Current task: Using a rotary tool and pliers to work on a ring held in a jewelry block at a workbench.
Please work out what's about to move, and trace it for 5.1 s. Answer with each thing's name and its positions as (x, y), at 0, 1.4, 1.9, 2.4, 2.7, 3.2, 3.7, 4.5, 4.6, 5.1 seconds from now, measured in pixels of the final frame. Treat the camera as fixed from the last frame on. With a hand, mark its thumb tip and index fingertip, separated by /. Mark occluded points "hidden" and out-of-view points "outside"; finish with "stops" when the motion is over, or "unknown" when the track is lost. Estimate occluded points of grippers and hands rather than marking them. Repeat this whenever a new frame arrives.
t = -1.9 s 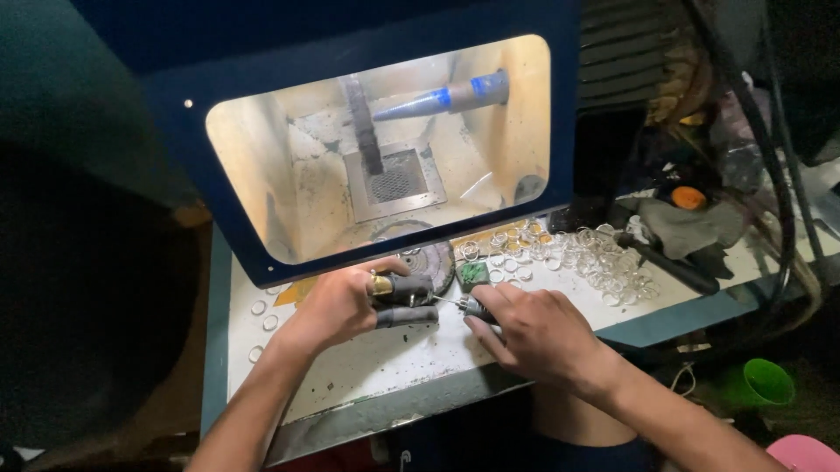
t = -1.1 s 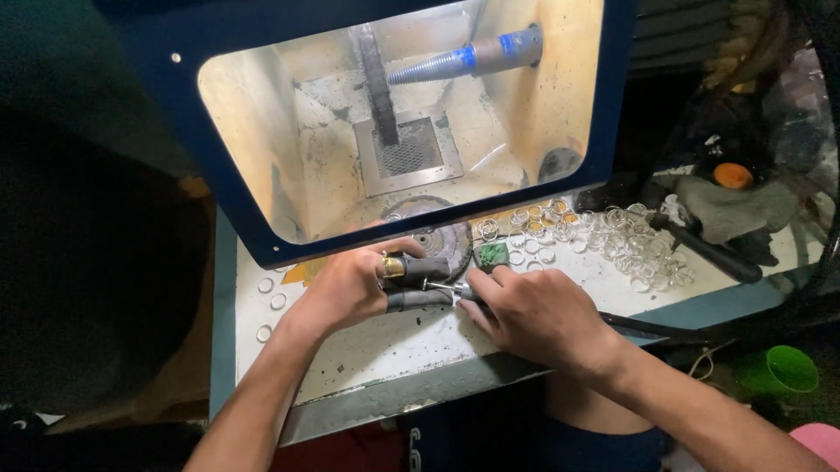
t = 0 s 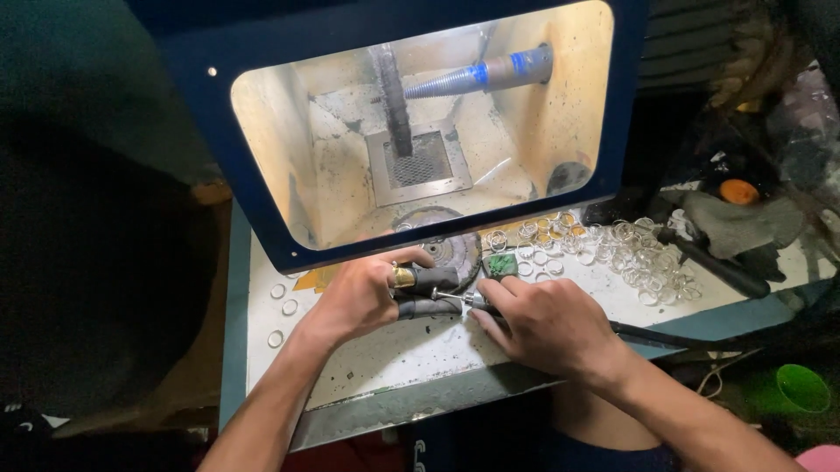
left hand: (404, 305)/(410, 300) (435, 310)/(419, 296) (427, 308)/(414, 298) (411, 304)/(414, 302) (409, 305)/(416, 304) (413, 306)/(418, 301) (421, 307)/(416, 299) (416, 307)/(418, 300) (425, 308)/(422, 297) (419, 301)/(424, 288)

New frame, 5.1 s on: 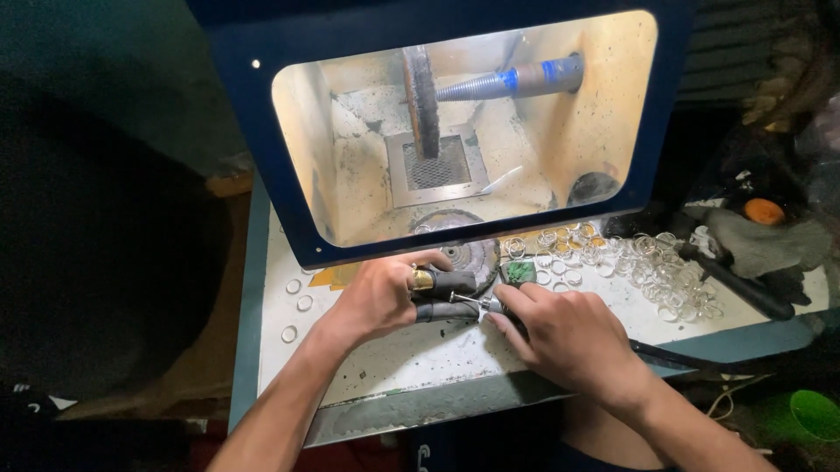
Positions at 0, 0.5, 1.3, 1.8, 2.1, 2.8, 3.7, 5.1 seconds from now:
left hand: (436, 303)/(442, 291) (430, 305)/(436, 294) (450, 313)/(442, 295) (448, 311)/(437, 298) (430, 307)/(431, 304) (436, 307)/(431, 302) (421, 304)/(432, 301) (427, 302)/(442, 296)

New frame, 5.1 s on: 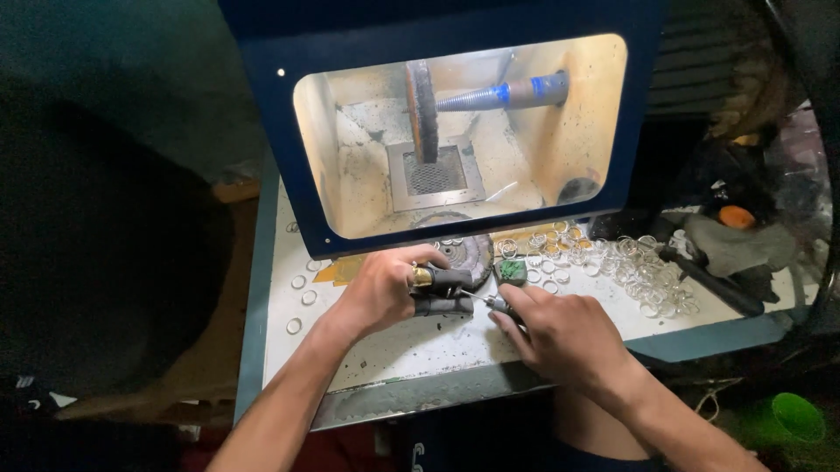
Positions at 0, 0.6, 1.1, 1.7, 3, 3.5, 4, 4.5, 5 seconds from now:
rotary tool handpiece: (503, 305) (573, 301) (569, 282) (558, 284) (464, 278) (558, 298) (548, 298) (521, 308) (491, 304)
silver ring: (457, 294) hidden hidden (309, 336) stops
left hand: (426, 295)/(440, 289) (436, 297)/(438, 288) (313, 343)/(311, 295) (316, 390)/(274, 336) (411, 308)/(419, 312) (446, 301)/(433, 297) (457, 301)/(438, 296) (429, 297)/(437, 287) (416, 298)/(436, 287)
right hand: (500, 319)/(502, 295) (557, 309)/(570, 282) (557, 298)/(566, 264) (550, 301)/(559, 263) (453, 296)/(467, 269) (548, 301)/(560, 292) (540, 303)/(553, 297) (513, 318)/(520, 297) (491, 316)/(492, 293)

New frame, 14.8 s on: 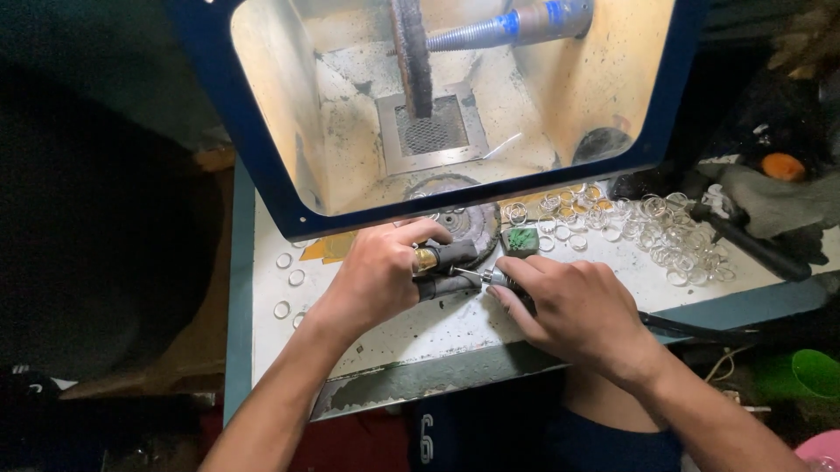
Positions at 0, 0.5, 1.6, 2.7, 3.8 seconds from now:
left hand: (420, 273)/(437, 264) (417, 273)/(437, 262) (413, 272)/(435, 260) (425, 272)/(439, 264) (446, 270)/(443, 255)

